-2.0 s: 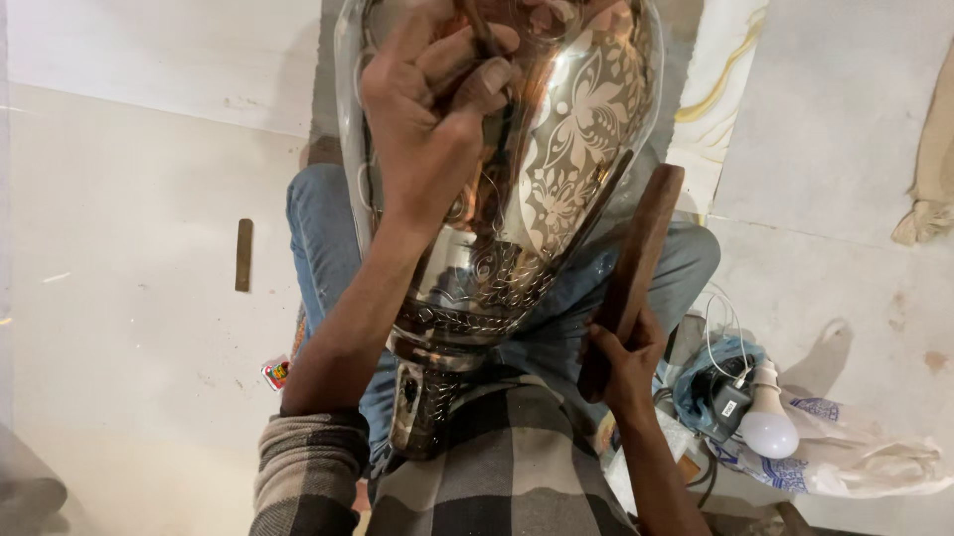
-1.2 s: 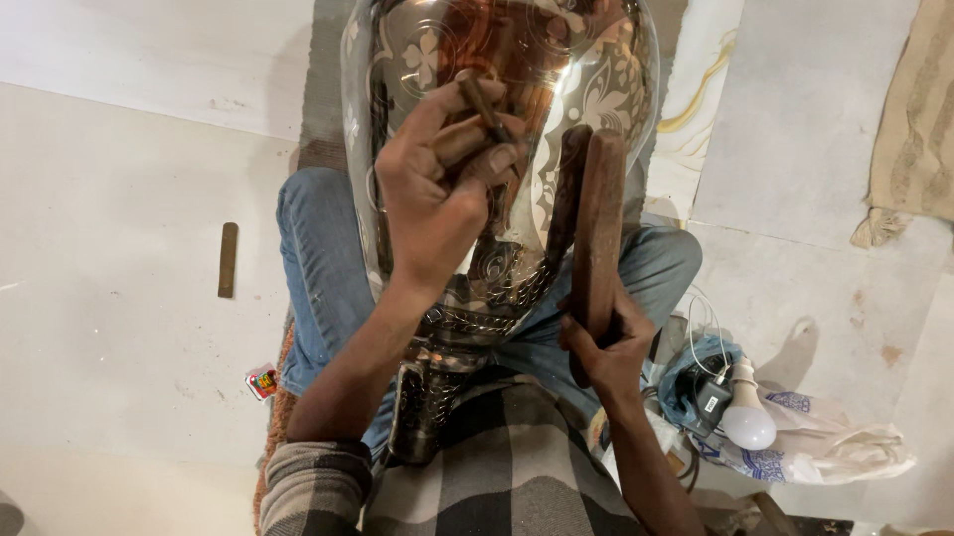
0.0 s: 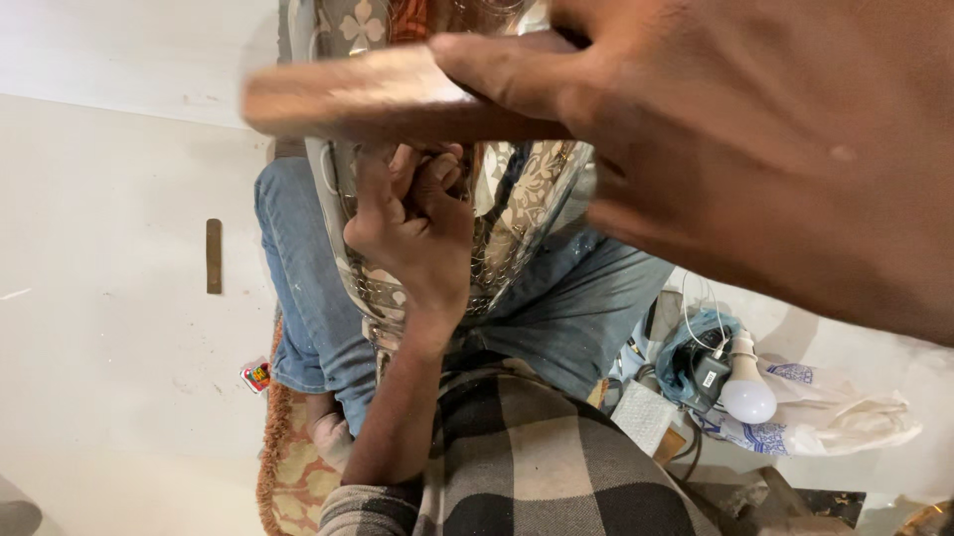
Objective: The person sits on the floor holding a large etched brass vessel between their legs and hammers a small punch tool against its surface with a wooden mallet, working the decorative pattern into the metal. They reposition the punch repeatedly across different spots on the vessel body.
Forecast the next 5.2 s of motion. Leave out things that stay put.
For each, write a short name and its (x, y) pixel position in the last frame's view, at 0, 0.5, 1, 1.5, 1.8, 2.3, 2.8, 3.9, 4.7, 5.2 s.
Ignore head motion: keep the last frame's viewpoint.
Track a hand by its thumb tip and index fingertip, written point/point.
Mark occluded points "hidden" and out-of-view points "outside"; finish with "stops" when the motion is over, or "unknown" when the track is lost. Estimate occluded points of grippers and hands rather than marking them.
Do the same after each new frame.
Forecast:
wooden mallet stick: (507, 92) (359, 129) (436, 126) (575, 46) (659, 41) (695, 205) (612, 227) (559, 93) (578, 124) (553, 59)
small metal punch: hidden hidden hidden hidden (495, 121) (545, 177) (454, 137) hidden hidden (483, 142)
left hand: (421, 153)/(414, 128) (437, 171)/(415, 139) (443, 183)/(430, 154) (447, 142)/(465, 131) (474, 150)/(495, 122) (511, 170)/(559, 173) (447, 136)/(459, 99) (433, 174)/(438, 132) (436, 182)/(431, 150) (462, 165)/(485, 138)
right hand: (601, 138)/(455, 29) (437, 124)/(321, 82) (505, 142)/(381, 87) (647, 112)/outside (682, 120)/(653, 9) (640, 275)/(676, 224) (587, 296)/(622, 238) (617, 145)/(504, 37) (631, 149)/(499, 70) (644, 120)/(575, 21)

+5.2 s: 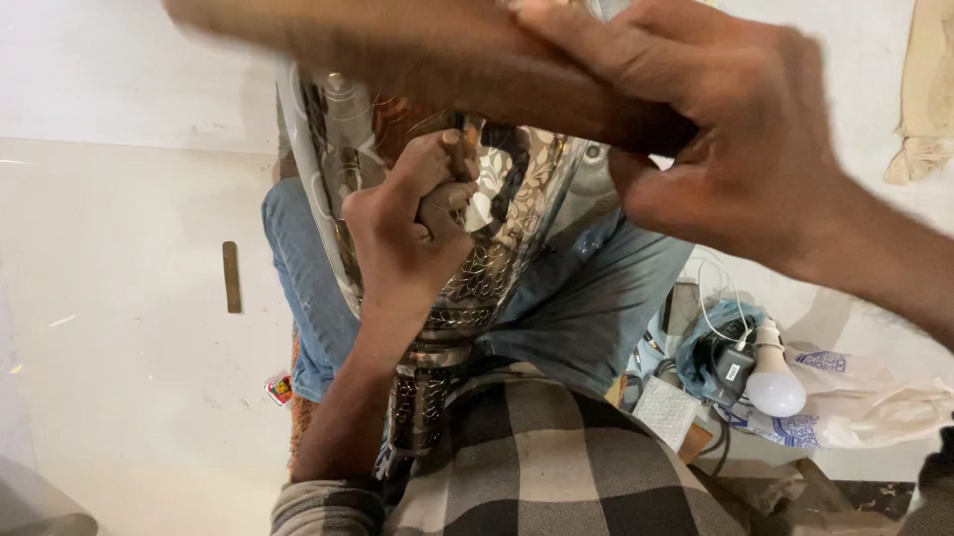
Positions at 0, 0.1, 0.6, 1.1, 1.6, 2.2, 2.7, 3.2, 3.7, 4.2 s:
wooden mallet stick: (514, 71) (550, 118) (714, 133) (645, 275) (614, 214) (506, 79) (550, 139) (494, 117) (479, 119) (588, 140)
small metal punch: (459, 156) (469, 158) (508, 165) (537, 207) (417, 183) (428, 175) (431, 188) (433, 202) (444, 195) hidden
left hand: (441, 181)/(461, 153) (442, 192)/(465, 177) (454, 212)/(500, 156) (490, 205)/(544, 199) (410, 194)/(412, 155) (412, 204)/(423, 164) (425, 206)/(427, 185) (427, 223)/(402, 180) (438, 212)/(443, 180) (458, 196)/(478, 191)
right hand: (619, 125)/(528, 33) (668, 157)/(569, 85) (674, 234)/(692, 155) (597, 326)/(622, 293) (592, 288)/(629, 225) (633, 147)/(532, 45) (615, 172)/(484, 109) (615, 171)/(507, 84) (586, 161)/(475, 43) (693, 185)/(627, 106)

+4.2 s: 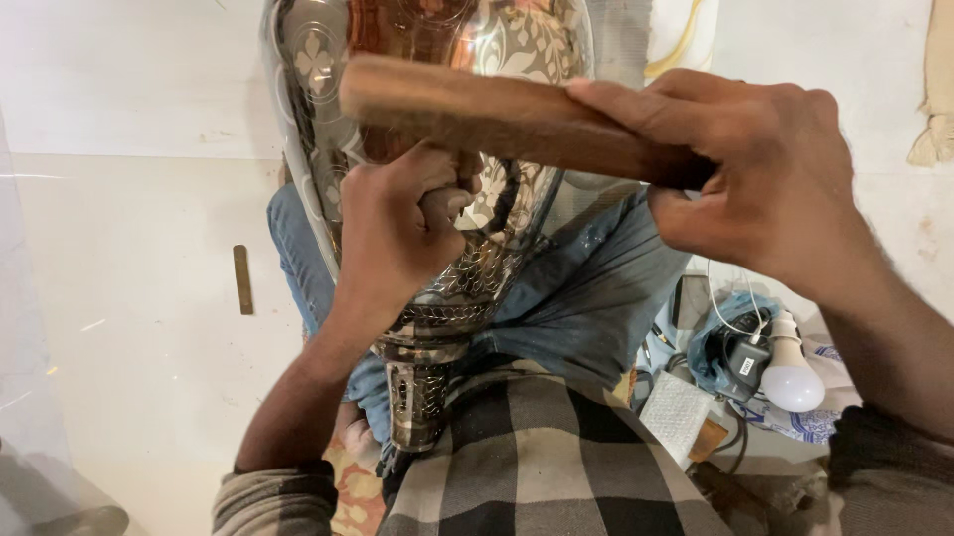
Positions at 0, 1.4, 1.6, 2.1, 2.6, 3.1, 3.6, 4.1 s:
wooden mallet stick: (566, 131) (599, 271) (584, 189) (541, 125) (560, 142) (542, 167) (446, 111) (592, 142)
small metal punch: hidden (425, 174) (423, 191) hidden hidden hidden (441, 195) hidden
left hand: (438, 192)/(457, 187) (455, 177)/(458, 160) (423, 214)/(412, 163) (412, 223)/(412, 169) (423, 218)/(414, 187) (432, 225)/(422, 214) (438, 232)/(430, 185) (446, 211)/(478, 168)
right hand: (678, 174)/(602, 94) (569, 332)/(600, 280) (582, 267)/(613, 197) (634, 138)/(501, 88) (597, 170)/(468, 113) (570, 197)/(471, 148) (582, 173)/(492, 66) (683, 181)/(635, 116)

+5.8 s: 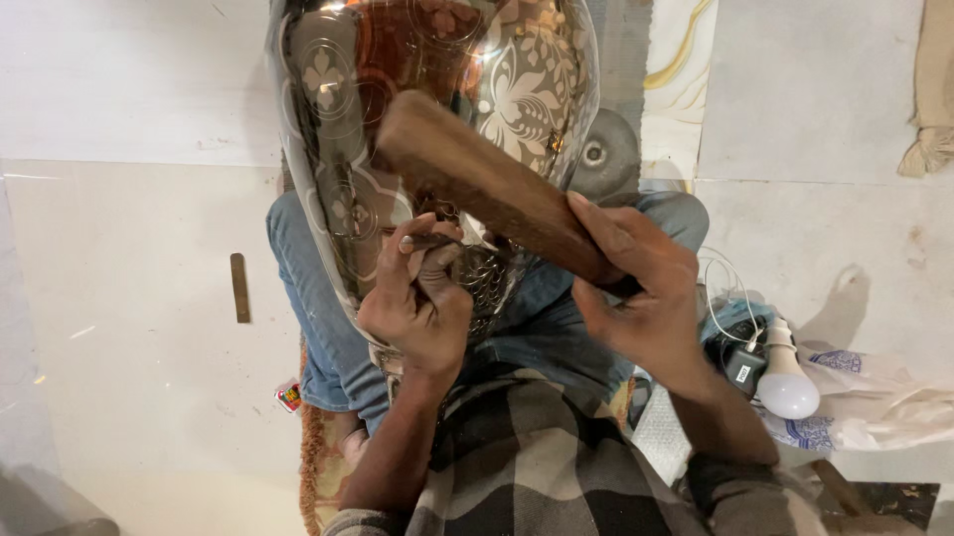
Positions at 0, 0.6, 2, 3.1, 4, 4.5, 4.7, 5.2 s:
wooden mallet stick: (529, 205) (550, 215) (581, 203) (665, 287) (526, 214) (531, 258) (504, 248) (573, 267)
small metal punch: (431, 241) hidden hidden (527, 250) hidden hidden hidden hidden
left hand: (420, 246)/(413, 212) (421, 247)/(415, 232) (443, 255)/(469, 216) (467, 236)/(538, 238) (431, 256)/(429, 226) (442, 268)/(436, 244) (438, 263)/(436, 260) (480, 262)/(458, 243)
right hand: (590, 283)/(591, 208) (610, 242)/(512, 184) (652, 221)/(588, 172) (599, 325)/(631, 297) (609, 268)/(623, 190) (564, 256)/(473, 215) (584, 259)/(495, 215) (533, 247)/(464, 224)

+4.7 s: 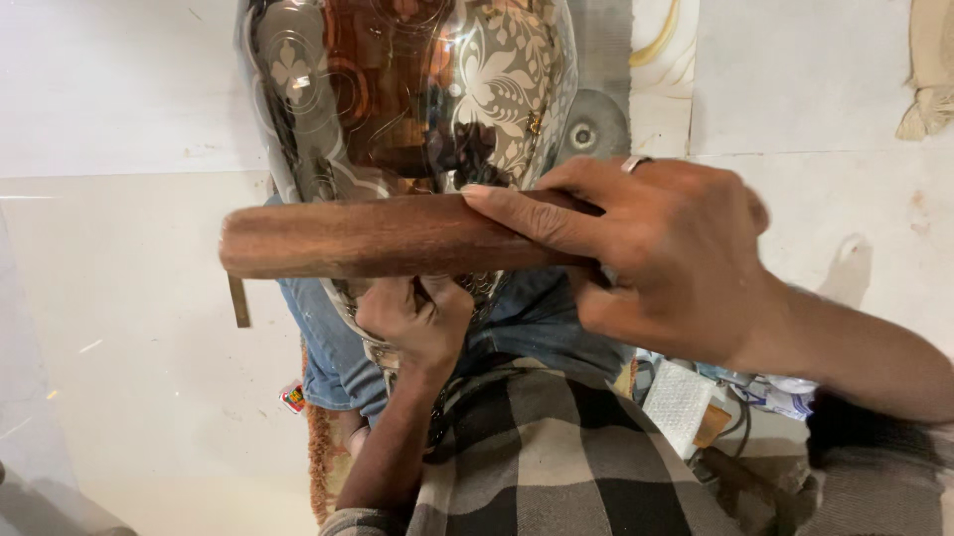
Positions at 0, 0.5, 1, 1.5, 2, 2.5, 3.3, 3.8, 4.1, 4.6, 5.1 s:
wooden mallet stick: (484, 232) (549, 246) (473, 189) (576, 215) (569, 289) (598, 296) (603, 204) (626, 243) (634, 298) (581, 286) (627, 243)
small metal punch: hidden hidden hidden (485, 233) (520, 248) (529, 252) (461, 235) (514, 228) (523, 236) (438, 131) (418, 166)
left hand: (427, 254)/(425, 251) (467, 250)/(445, 232) (434, 256)/(432, 221) (449, 238)/(499, 210) (475, 245)/(522, 241) (477, 244)/(532, 245) (442, 247)/(447, 209) (456, 236)/(517, 210) (466, 244)/(529, 221) (434, 154)/(447, 122) (418, 187)/(422, 148)
right hand: (567, 239)/(471, 199) (509, 228)/(434, 208) (590, 216)/(530, 184) (629, 277)/(633, 202) (572, 331)/(602, 300) (554, 331)/(577, 306) (650, 272)/(654, 195) (621, 309)/(646, 236) (593, 353)/(622, 303) (571, 347)/(589, 295) (586, 314)/(611, 259)

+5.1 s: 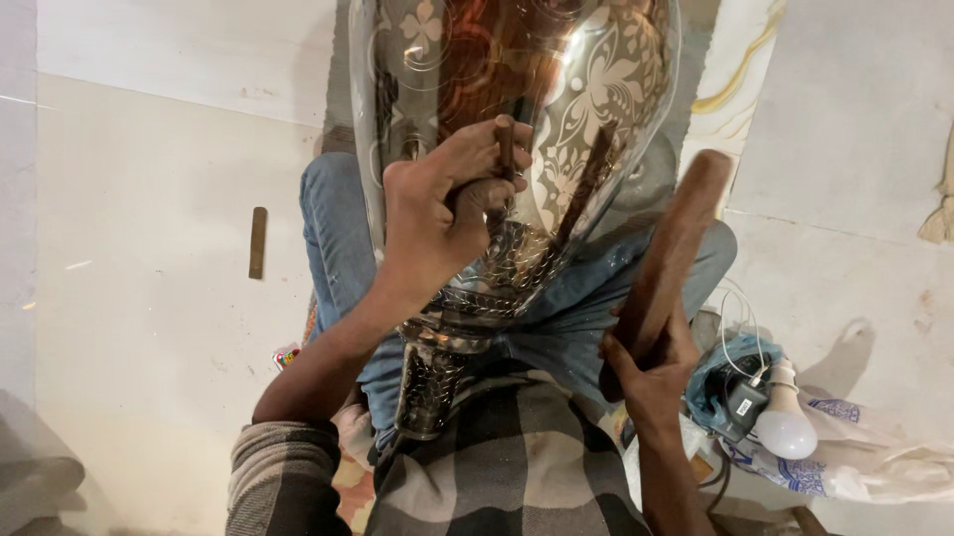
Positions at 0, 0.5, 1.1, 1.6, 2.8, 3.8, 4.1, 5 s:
wooden mallet stick: (663, 275) (664, 137) (713, 162) (673, 246) (691, 236) (605, 106) (629, 139) (690, 241)
small metal punch: (505, 152) (500, 166) (537, 167) (561, 199) (549, 187) (494, 170) (467, 198) (537, 210)
left hand: (497, 174)/(517, 135) (483, 177)/(484, 135) (495, 183)/(559, 140) (520, 205)/(601, 183) (495, 190)/(564, 170) (465, 194)/(492, 144) (469, 222)/(469, 159) (486, 223)/(551, 187)
right hand: (609, 337)/(645, 288) (676, 245)/(728, 140) (698, 250)/(732, 149) (662, 318)/(704, 246) (658, 310)/(694, 241) (680, 183)/(650, 79) (682, 188)/(591, 88) (663, 315)/(687, 240)

